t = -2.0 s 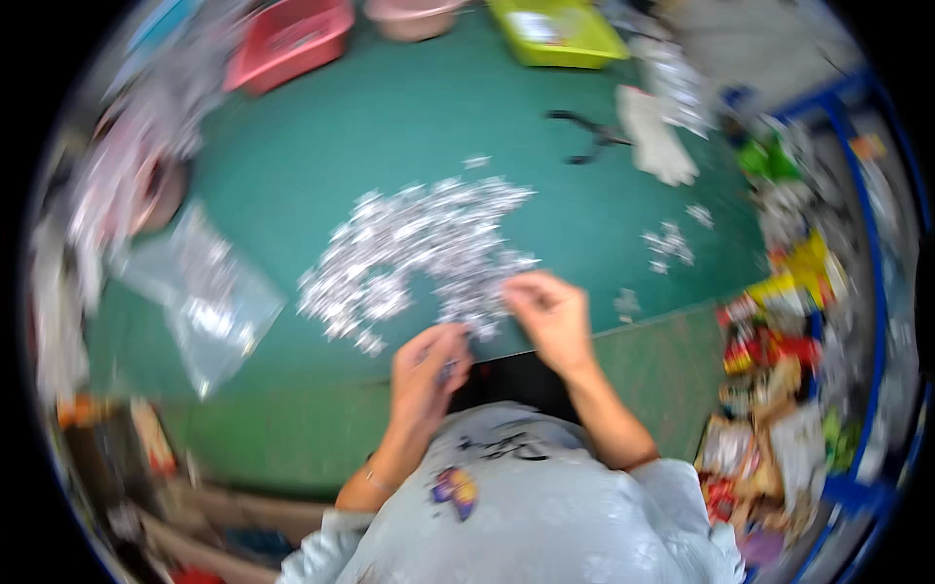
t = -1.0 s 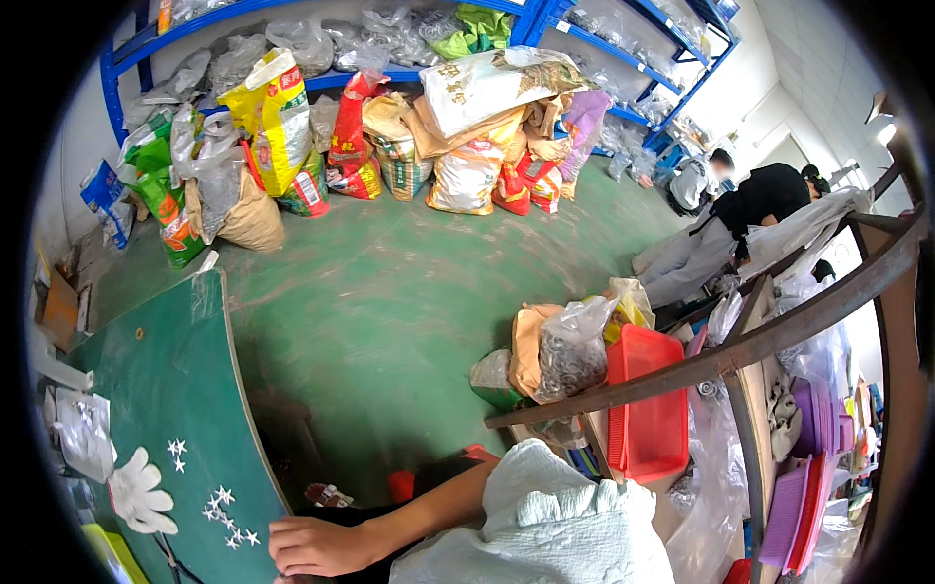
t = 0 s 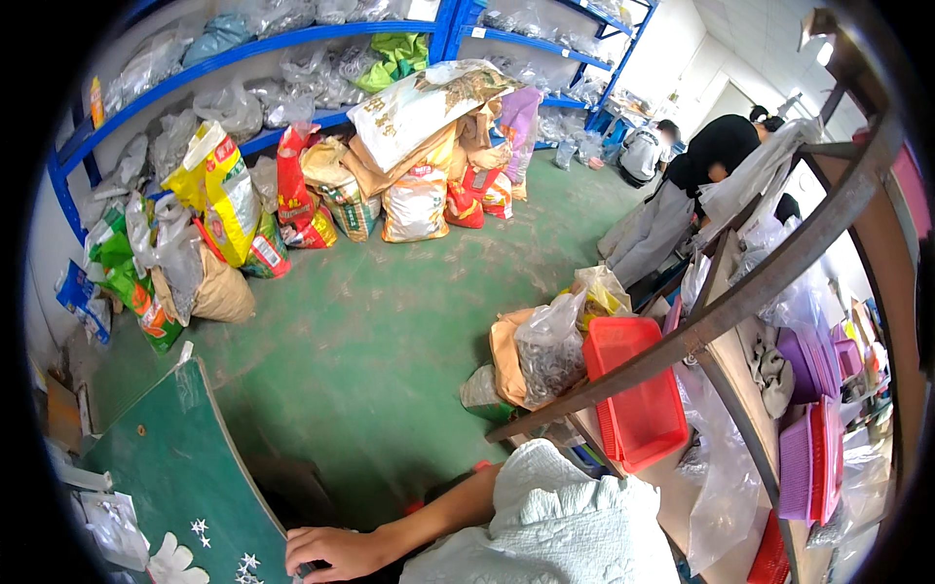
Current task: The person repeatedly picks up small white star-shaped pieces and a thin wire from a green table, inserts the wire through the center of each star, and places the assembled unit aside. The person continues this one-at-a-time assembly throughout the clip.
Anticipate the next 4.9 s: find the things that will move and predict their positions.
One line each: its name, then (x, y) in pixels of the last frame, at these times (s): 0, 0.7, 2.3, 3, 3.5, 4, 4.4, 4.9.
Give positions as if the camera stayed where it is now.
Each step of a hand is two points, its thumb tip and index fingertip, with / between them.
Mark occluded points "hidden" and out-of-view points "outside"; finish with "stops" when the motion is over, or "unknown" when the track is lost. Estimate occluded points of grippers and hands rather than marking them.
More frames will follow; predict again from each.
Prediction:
left hand: outside/(303, 577) outside outside outside outside outside outside outside
right hand: outside/(304, 576) outside outside outside outside outside outside outside

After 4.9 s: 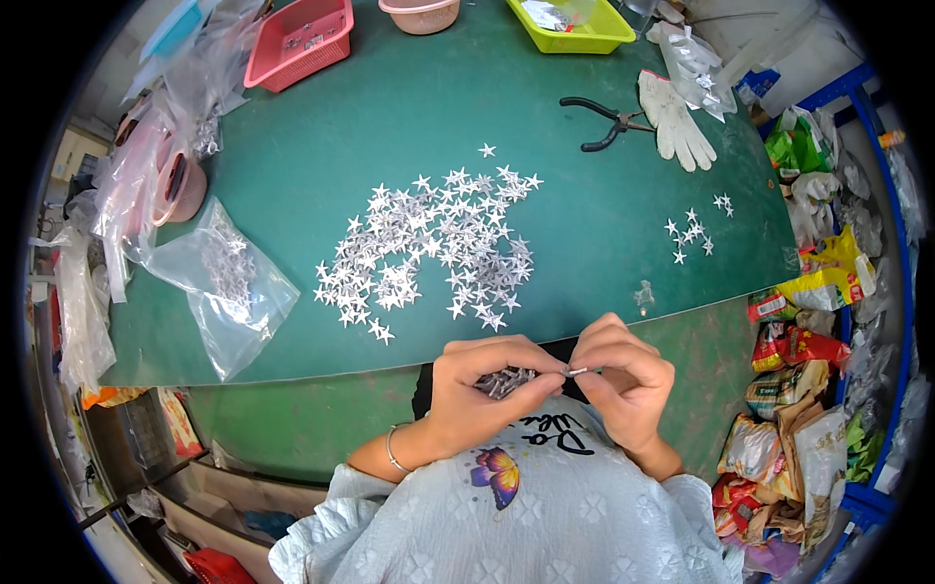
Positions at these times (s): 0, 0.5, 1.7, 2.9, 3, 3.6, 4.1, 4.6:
small white star piece: (576, 372) (584, 370) (584, 362) (532, 322) hidden hidden hidden hidden
handful of star pieces: (504, 383) (510, 378) (508, 373) (486, 338) (473, 358) (274, 338) hidden hidden
large pile of white stars: (430, 244) (430, 244) (430, 244) (430, 244) (430, 244) (430, 244) (429, 245) (426, 225)
left hand: (554, 377)/(558, 368) (557, 375)/(565, 359) (558, 374)/(564, 359) (514, 331)/(522, 329) (478, 326)/(488, 329) (254, 333)/(255, 318) (253, 327)/(240, 315) (421, 284)/(369, 245)
right hand: (568, 376)/(575, 362) (574, 372)/(581, 361) (577, 367)/(596, 362) (544, 323)/(542, 322) (538, 318)/(536, 314) (507, 333)/(503, 327) (499, 337)/(505, 286) (454, 280)/(465, 215)

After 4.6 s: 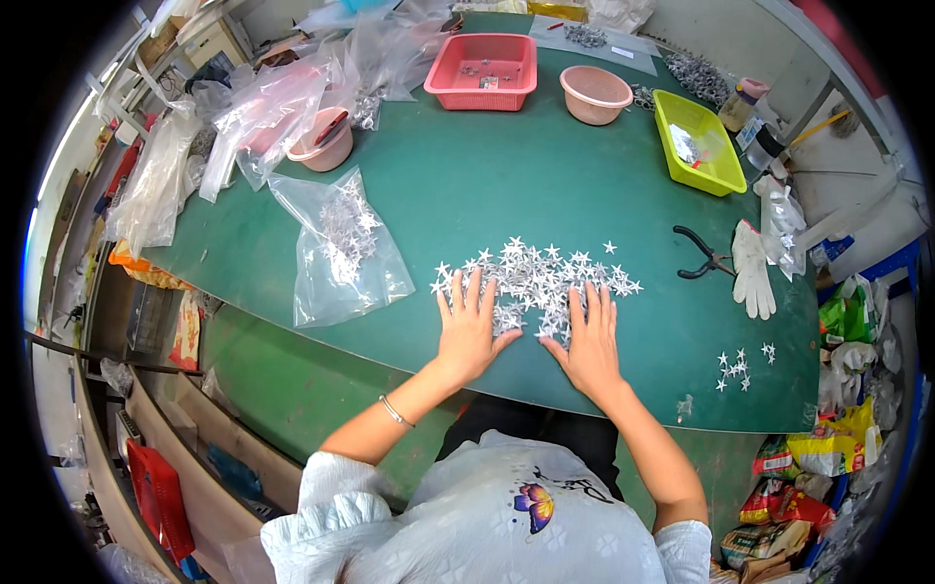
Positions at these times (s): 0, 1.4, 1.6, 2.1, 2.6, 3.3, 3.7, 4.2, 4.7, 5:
large pile of white stars: (535, 285) (697, 310) stops
left hand: (514, 331)/(487, 280) (699, 364)/(689, 354) (746, 405)/(727, 396) (786, 545)/(775, 531) (773, 562)/(770, 549) (795, 541)/(795, 536) (793, 546)/(794, 534) (786, 545)/(790, 537) (804, 501)/(803, 498) (804, 511)/(804, 506)
right hand: (544, 339)/(575, 291) (590, 465)/(589, 457) (614, 482)/(610, 477) (692, 523)/(685, 522) (740, 556)/(735, 553) (771, 551)/(770, 545) (781, 559)/(785, 551) (775, 556)/(773, 552) (760, 565)/(752, 567) (748, 582)/(738, 583)

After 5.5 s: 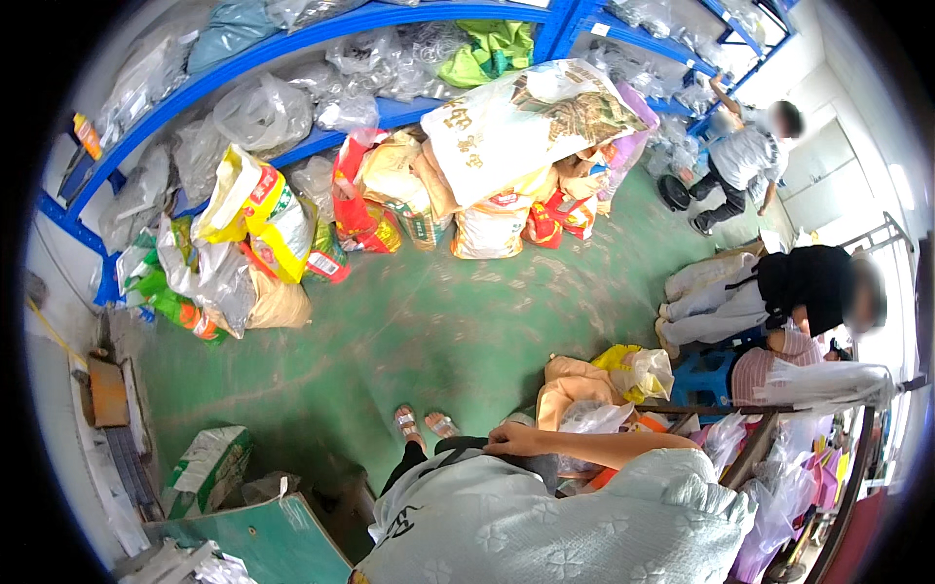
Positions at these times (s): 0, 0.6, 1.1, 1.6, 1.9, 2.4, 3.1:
left hand: (376, 510)/(368, 506) outside outside outside outside (373, 575)/(354, 572) (351, 572)/(343, 569)
right hand: (484, 450)/(496, 451) (520, 445)/(525, 447) (421, 537)/(433, 530) outside outside outside outside/(347, 581)

